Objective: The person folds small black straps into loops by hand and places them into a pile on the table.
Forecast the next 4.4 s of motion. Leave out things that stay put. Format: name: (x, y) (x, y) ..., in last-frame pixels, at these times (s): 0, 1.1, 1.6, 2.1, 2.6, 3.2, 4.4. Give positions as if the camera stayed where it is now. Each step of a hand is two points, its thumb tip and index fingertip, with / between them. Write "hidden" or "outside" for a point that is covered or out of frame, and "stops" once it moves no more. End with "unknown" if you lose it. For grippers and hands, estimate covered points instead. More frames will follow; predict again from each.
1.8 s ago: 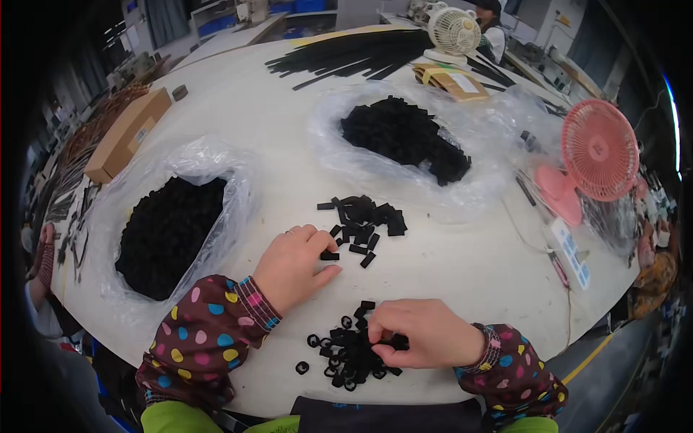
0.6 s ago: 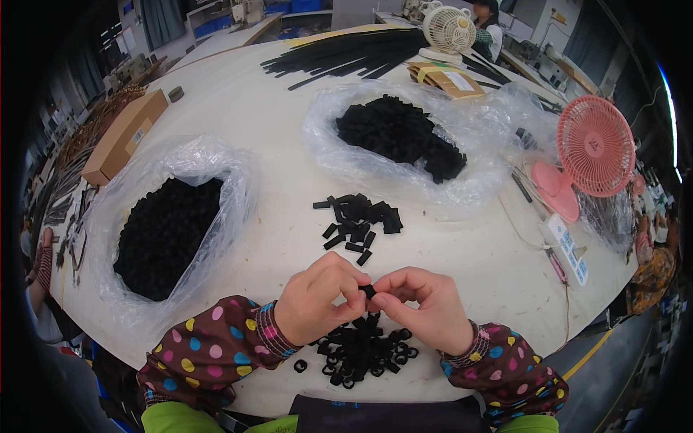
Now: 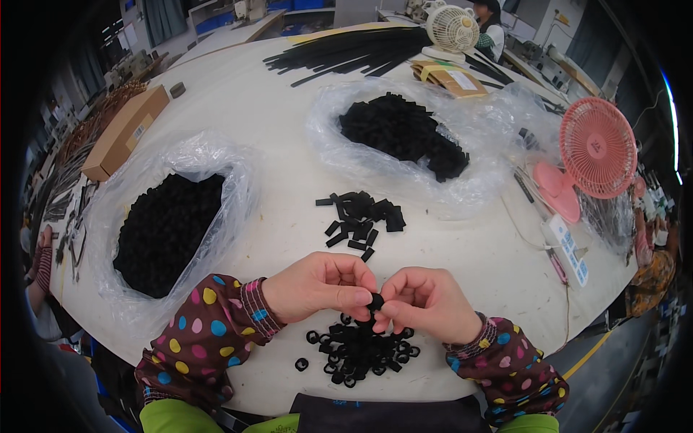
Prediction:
small black strap: (376, 302) (375, 286) (377, 298) (372, 286) hidden hidden hidden
small black strap: (357, 246) (357, 246) (357, 246) (357, 246) (357, 246) (360, 264) (379, 288)
left hand: (364, 296)/(368, 293) (354, 289)/(360, 287) (360, 294)/(366, 291) (365, 292)/(360, 281) (346, 256)/(349, 241) (347, 268)/(345, 259) (367, 294)/(372, 284)
right hand: (386, 306)/(380, 302) (384, 291)/(387, 282) (385, 301)/(382, 294) (378, 297)/(386, 290) (384, 309)/(392, 300) (380, 289)/(388, 281) (385, 293)/(394, 285)

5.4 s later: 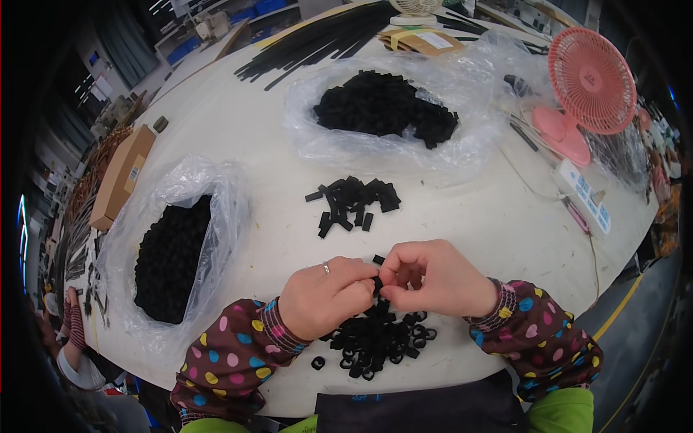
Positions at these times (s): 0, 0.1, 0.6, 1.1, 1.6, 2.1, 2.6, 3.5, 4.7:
small black strap: (377, 285) (380, 282) (380, 288) (361, 268) (379, 279) (379, 281) (380, 265) hidden hidden
small black strap: (378, 260) (378, 260) (378, 260) (378, 260) (378, 260) (378, 260) (378, 260) (378, 260) (367, 248)
left hand: (363, 288)/(362, 287) (368, 288)/(368, 279) (374, 301)/(373, 292) (355, 277)/(351, 273) (359, 276)/(367, 273) (370, 289)/(362, 278) (369, 271)/(368, 258) (359, 264)/(370, 244) (363, 258)/(368, 244)
right hand: (386, 296)/(390, 290) (388, 294)/(392, 288) (389, 299)/(394, 287) (381, 282)/(390, 273) (388, 284)/(386, 274) (383, 296)/(383, 286) (383, 275)/(387, 270) (393, 292)/(399, 286) (388, 266)/(381, 238)

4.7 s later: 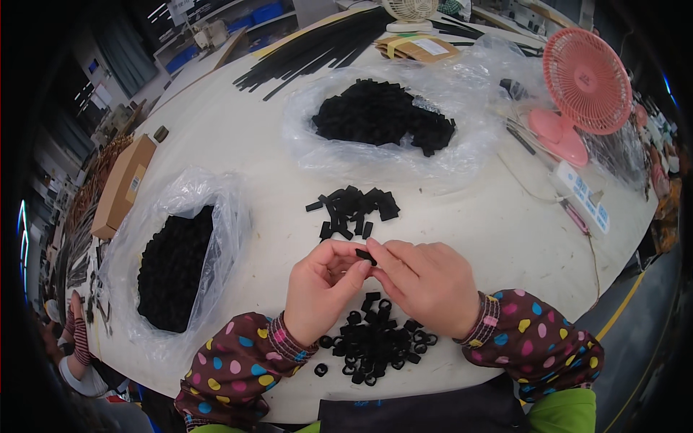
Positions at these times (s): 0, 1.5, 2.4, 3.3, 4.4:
small black strap: (366, 257) (379, 283) (367, 279) (377, 287) hidden
left hand: (363, 266)/(367, 252) (372, 297)/(371, 288) (360, 281)/(355, 277) (363, 291)/(368, 284) (367, 232)/(363, 215)
right hand: (388, 274)/(380, 246) (387, 292)/(393, 282) (379, 289)/(381, 278) (385, 290)/(379, 283) (382, 349)/(386, 339)

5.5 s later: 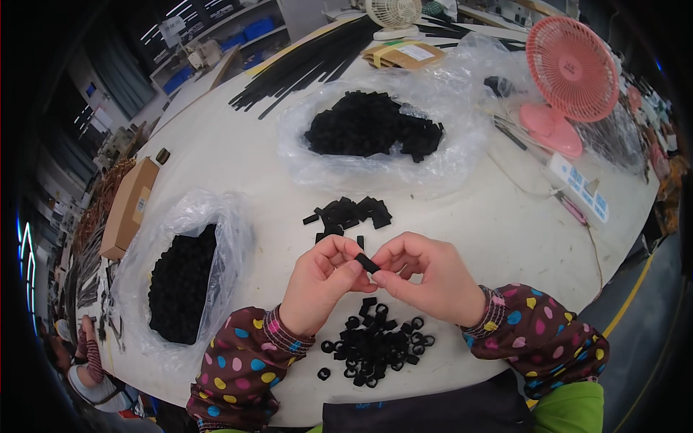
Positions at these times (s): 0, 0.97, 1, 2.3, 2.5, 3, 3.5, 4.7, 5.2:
small black strap: (367, 263) (369, 278) (370, 278) (365, 272) (371, 276) (380, 283) (381, 286) (380, 282) (375, 268)
left hand: (360, 265)/(360, 256) (362, 284)/(358, 282) (363, 284)/(358, 283) (363, 278)/(355, 275) (363, 285)/(357, 280) (371, 289)/(369, 278) (375, 302)/(372, 288) (369, 289)/(367, 280) (369, 273)/(365, 264)
right hand: (379, 278)/(381, 266) (379, 289)/(386, 278) (380, 291)/(387, 280) (379, 284)/(388, 280) (379, 284)/(384, 272) (390, 292)/(390, 280) (386, 295)/(386, 286) (386, 277)/(383, 280) (383, 282)/(390, 274)

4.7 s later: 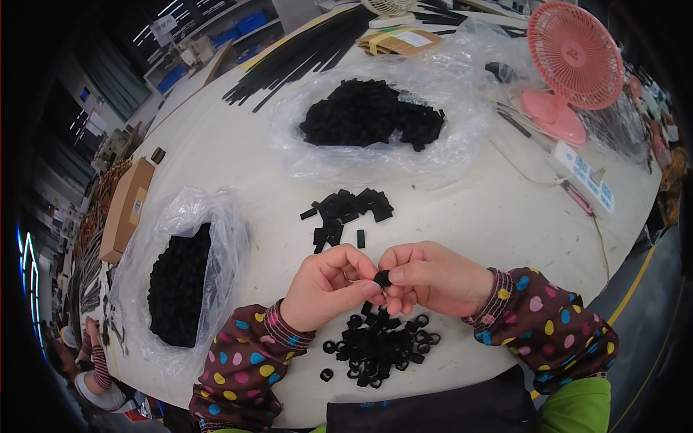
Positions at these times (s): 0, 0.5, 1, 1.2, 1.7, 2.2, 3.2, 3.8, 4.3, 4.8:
small black strap: (382, 278) (377, 264) hidden hidden hidden hidden hidden hidden hidden hidden
small black strap: (361, 238) (361, 238) (361, 238) (374, 235) (386, 243) (385, 240) (388, 257) (375, 253) (386, 255) (395, 251)
left hand: (370, 286)/(368, 277) (370, 269)/(365, 260) (353, 244)/(347, 230) (361, 246)/(357, 234) (376, 248)/(374, 238) (373, 243)/(368, 243) (373, 254)/(377, 254) (359, 255)/(344, 255) (369, 256)/(369, 240) (386, 268)/(381, 256)
right hand: (388, 273)/(384, 277) (385, 278)/(393, 269) (392, 345)/(393, 338) (384, 341)/(395, 327) (397, 247)/(408, 245) (392, 251)/(393, 236) (400, 253)/(394, 246) (388, 260)/(383, 250) (390, 268)/(392, 259) (394, 257)/(406, 249)

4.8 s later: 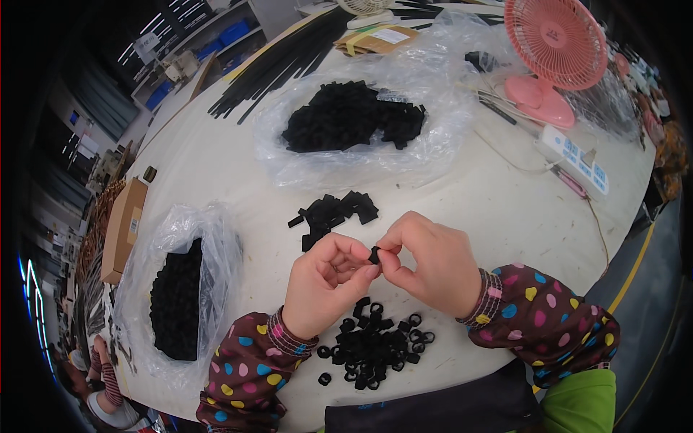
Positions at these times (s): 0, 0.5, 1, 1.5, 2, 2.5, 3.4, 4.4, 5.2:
small black strap: (375, 255) (361, 264) (371, 270) (373, 280) (371, 263) (362, 258) (361, 273) hidden hidden
small black strap: hidden hidden hidden hidden hidden hidden hidden (342, 263) (348, 247)
left hand: (374, 271)/(368, 259) (357, 266)/(347, 263) (358, 275)/(355, 267) (360, 286)/(361, 275) (365, 267)/(356, 257) (353, 254)/(349, 249) (352, 278)/(355, 264) (345, 278)/(342, 250) (346, 254)/(343, 255)
right hand: (380, 259)/(391, 251) (380, 274)/(386, 266) (379, 280)/(381, 267) (375, 284)/(378, 277) (379, 271)/(385, 258) (374, 266)/(377, 256) (369, 262)/(375, 271) (375, 252)/(380, 253) (372, 247)/(369, 236)

